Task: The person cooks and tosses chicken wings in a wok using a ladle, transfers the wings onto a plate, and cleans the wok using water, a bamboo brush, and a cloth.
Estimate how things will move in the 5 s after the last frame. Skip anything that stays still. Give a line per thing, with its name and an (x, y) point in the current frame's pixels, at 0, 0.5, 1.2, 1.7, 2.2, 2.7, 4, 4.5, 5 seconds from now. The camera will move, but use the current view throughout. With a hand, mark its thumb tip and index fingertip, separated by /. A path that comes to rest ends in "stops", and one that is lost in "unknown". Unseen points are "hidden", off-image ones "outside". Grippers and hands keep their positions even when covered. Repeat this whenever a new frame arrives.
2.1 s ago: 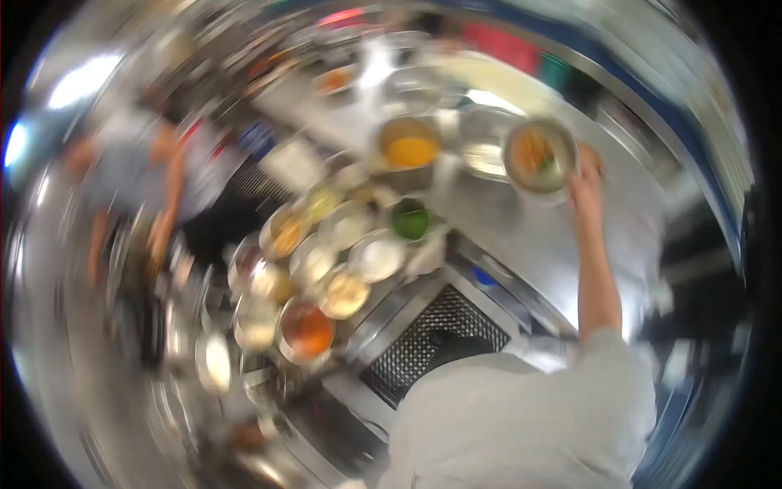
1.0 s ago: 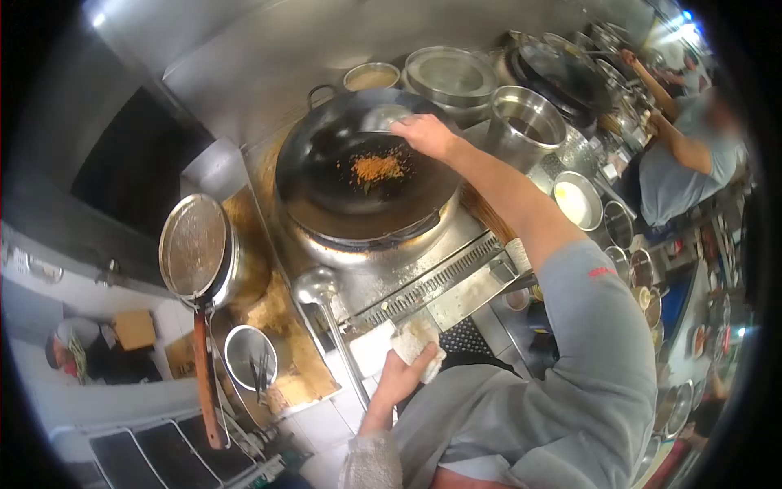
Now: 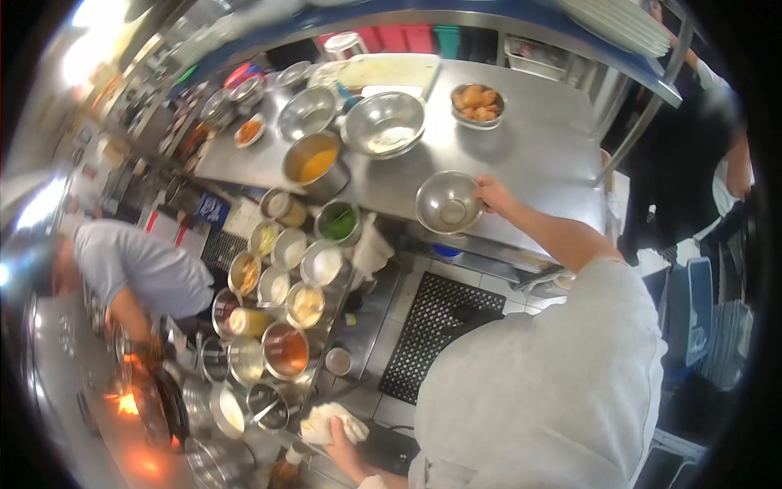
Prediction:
small steel bowl: (448, 202) (441, 143) (441, 143) (441, 143) (441, 143) (441, 143) (441, 143) hidden hidden
small steel bowl: (478, 108) (494, 116) (507, 112) (296, 389) outside outside hidden hidden hidden
folded white cloth: (334, 424) (466, 220) (402, 283) (389, 455) outside outside (362, 432) outside outside
batch of fried chicken wings: (477, 101) (490, 112) (506, 111) (302, 375) outside outside stops
left hand: (336, 421)/(328, 414) (478, 215)/(466, 204) (403, 273)/(411, 266) (383, 456)/(385, 442) outside outside (352, 438)/(356, 415) outside outside
right hand: (464, 193)/(468, 198) (509, 121)/(508, 116) (533, 114)/(531, 108) (301, 356)/(287, 353) outside outside (390, 212)/(391, 215) (453, 485)/(453, 479) outside

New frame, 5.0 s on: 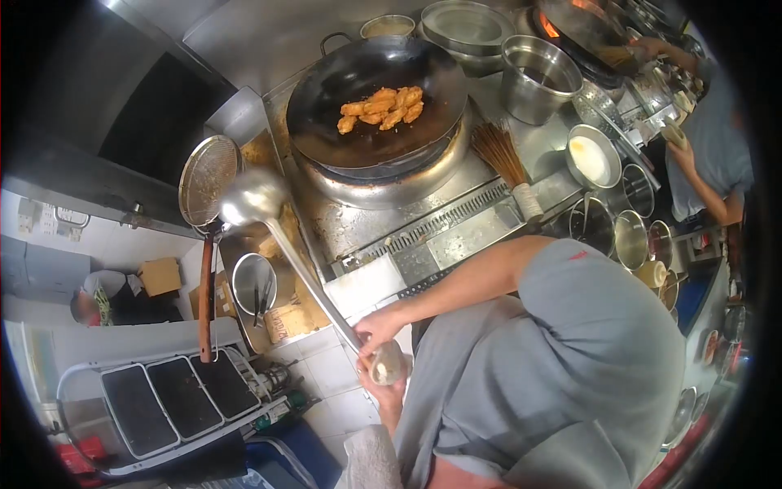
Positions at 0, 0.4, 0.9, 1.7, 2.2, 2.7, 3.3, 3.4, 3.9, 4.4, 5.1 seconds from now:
folded white cloth: (389, 363) (363, 291) (394, 170) (418, 181) (397, 174) (395, 184) (407, 186) (400, 174) (401, 183) (402, 183) (396, 196)
black wok: (376, 104) (376, 104) (376, 101) (388, 103) (378, 106) (383, 120) (389, 118) (388, 104) (386, 114) stops
long steel ladle with wooden grip: (305, 271) (334, 74) (468, 144) (440, 128) (476, 148) (492, 163) (505, 164) (482, 148) (494, 155) (511, 166) (499, 192)
batch of fried chicken wings: (381, 109) (381, 109) (381, 109) (360, 94) (374, 108) (383, 111) (385, 115) (380, 111) (380, 117) (378, 103) (379, 125)
left hand: (400, 354)/(372, 344) (365, 290)/(358, 243) (383, 154)/(403, 158) (416, 174)/(423, 171) (398, 164)/(406, 162) (393, 164)/(401, 165) (403, 164)/(410, 164) (403, 163)/(412, 163) (398, 165)/(408, 166) (399, 162)/(410, 160) (399, 175)/(408, 177)
right hand: (359, 355)/(361, 347) (380, 160)/(373, 137) (500, 188)/(490, 172) (518, 165)/(495, 130) (542, 188)/(532, 186) (563, 211)/(553, 211) (581, 201)/(571, 204) (543, 183)/(535, 182) (565, 190)/(557, 191) (585, 214)/(578, 218) (566, 260)/(546, 235)

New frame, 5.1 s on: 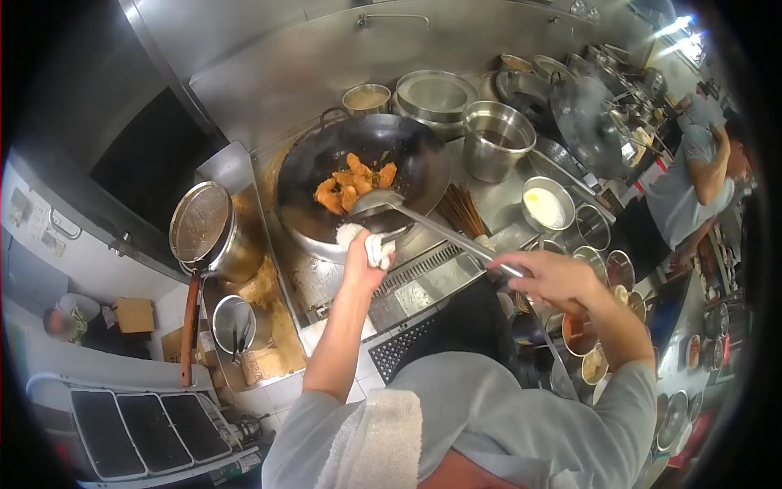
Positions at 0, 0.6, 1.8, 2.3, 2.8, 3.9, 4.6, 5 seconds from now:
folded white cloth: (367, 244) (363, 263) (387, 277) (353, 323) (361, 449) outside (320, 479) outside
black wok: (363, 180) (361, 190) (372, 197) (391, 241) (463, 417) (417, 488) (376, 479) outside
long steel ladle with wooden grip: (455, 237) (468, 224) (446, 222) (467, 317) outside outside outside outside
batch of fried chicken wings: (354, 185) (355, 194) (372, 197) (387, 212) (464, 370) (411, 419) (364, 455) (421, 482)
left hand: (370, 227)/(377, 228) (365, 250)/(377, 249) (395, 266)/(404, 266) (358, 324)/(368, 326) (364, 451)/(379, 443) outside (327, 483)/(332, 485) outside
right hand: (511, 282)/(492, 264) (512, 288)/(501, 252) (483, 251)/(462, 244) (489, 410)/(478, 374) outside outside outside outside

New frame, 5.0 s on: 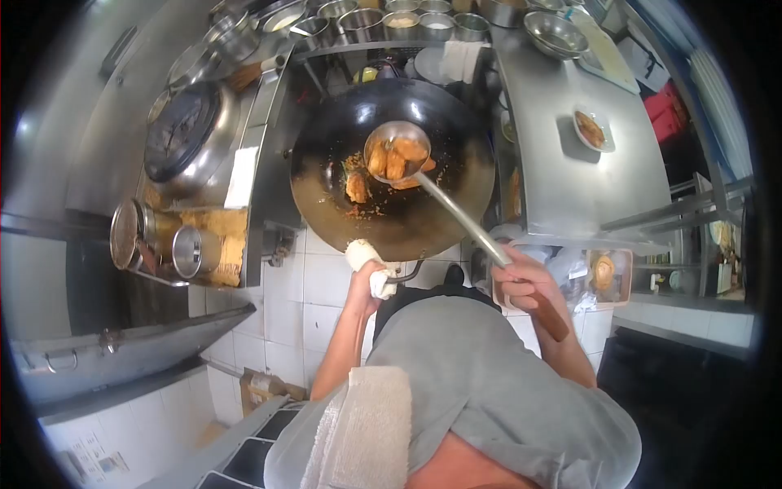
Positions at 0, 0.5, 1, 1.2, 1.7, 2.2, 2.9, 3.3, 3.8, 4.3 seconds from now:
folded white cloth: (370, 268) (374, 257) (354, 269) (352, 273) (357, 276) (356, 289) (370, 263) (357, 258) (352, 247) (365, 243)
black wok: (392, 170) (417, 146) (388, 165) (384, 171) (389, 173) (388, 178) (372, 149) (379, 196) (370, 166) (374, 154)
long steel ladle with wooden grip: (464, 220) (627, 194) (621, 184) (619, 185) (622, 188) (619, 183) (503, 204) (410, 256) (467, 213) (470, 200)
batch of fried chicken wings: (393, 161) (597, 116) (591, 120) stops
left hand: (378, 265)/(387, 262) (380, 254)/(387, 250) (361, 260)/(366, 255) (358, 264)/(362, 259) (363, 269)/(369, 263) (359, 283)/(368, 282) (382, 261)/(385, 253) (364, 253)/(367, 255) (358, 250)/(367, 248) (375, 242)/(379, 235)
right hand: (511, 268)/(491, 246) (622, 232)/(624, 212) (607, 216)/(618, 203) (605, 215)/(618, 202) (606, 221)/(625, 205) (614, 238)/(609, 219) (511, 271)/(521, 223) (427, 279)/(422, 267) (494, 270)/(489, 245) (500, 252)/(491, 225)

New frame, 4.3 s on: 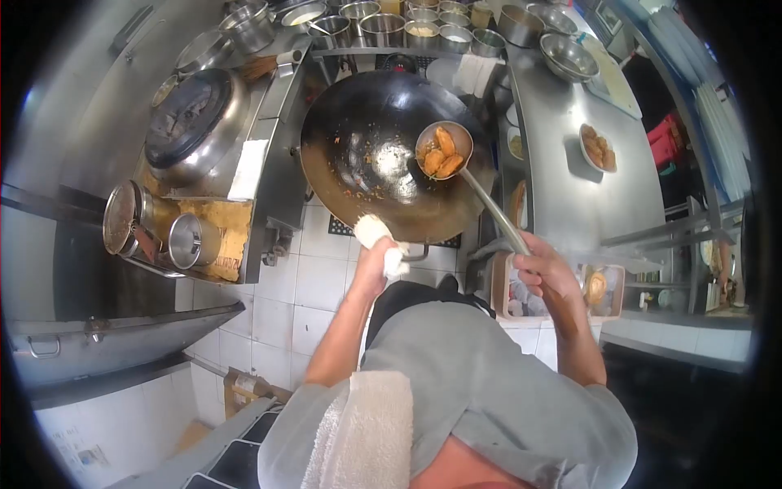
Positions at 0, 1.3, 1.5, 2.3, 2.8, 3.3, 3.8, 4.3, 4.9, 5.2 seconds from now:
folded white cloth: (381, 246) (369, 245) (367, 237) (364, 210) (362, 212) (363, 214) (366, 214) (415, 194) (454, 142) (467, 115)
black wok: (397, 158) (402, 181) (405, 181) (400, 167) (398, 170) (396, 172) (411, 153) (471, 111) (509, 75) (515, 55)
long steel ladle with wooden grip: (492, 210) (626, 215) (624, 213) (616, 196) (617, 195) (617, 195) (616, 193) (623, 196) (604, 147) (535, 76)
left hand: (392, 245)/(395, 238) (373, 233)/(382, 236) (372, 225)/(382, 228) (369, 203)/(375, 203) (370, 205)/(376, 204) (369, 205)/(377, 206) (371, 208)/(378, 211) (421, 187)/(426, 188) (462, 143)/(466, 147) (475, 117)/(480, 117)
right hand: (519, 261)/(509, 235) (616, 235)/(623, 224) (612, 230)/(619, 222) (603, 210)/(611, 205) (602, 214)/(614, 209) (604, 218)/(621, 208) (601, 224)/(620, 209) (609, 223)/(622, 210) (594, 201)/(607, 181) (550, 137)/(557, 109)

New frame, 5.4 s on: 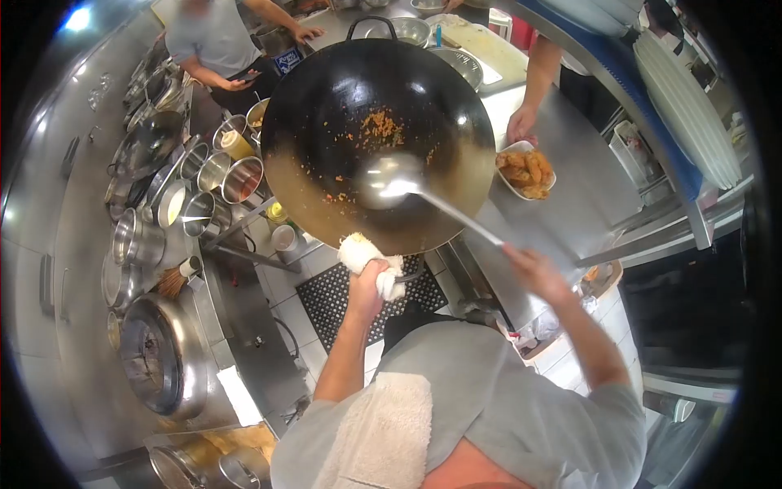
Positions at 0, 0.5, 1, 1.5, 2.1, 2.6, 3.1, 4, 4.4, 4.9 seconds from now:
folded white cloth: (373, 265) (383, 261) (408, 253) (418, 239) (452, 229) (430, 192) (291, 394) (165, 371) (225, 398) (224, 377)
black wok: (378, 148) (374, 140) (396, 136) (402, 123) (424, 119) (403, 90) (254, 295) (149, 360) stops
long steel ladle with wooden grip: (462, 220) (508, 222) (530, 220) (547, 216) (538, 181) (598, 224) (323, 300) (105, 318) (105, 305) (101, 285)
left hand: (383, 263)/(386, 256) (392, 258)/(396, 252) (416, 248)/(420, 244) (429, 233)/(430, 230) (461, 220)/(462, 217) (436, 186)/(437, 181) (293, 388)/(296, 379) (161, 370)/(163, 364) (218, 404)/(221, 398) (221, 366)/(220, 371)
right hand: (519, 265)/(509, 240) (544, 263)/(537, 240) (565, 265)/(560, 240) (577, 263)/(571, 242) (573, 248)/(569, 223) (618, 297)/(621, 275) (401, 328)/(372, 305) (116, 317)/(114, 315) (117, 303)/(118, 302) (99, 275)/(103, 276)

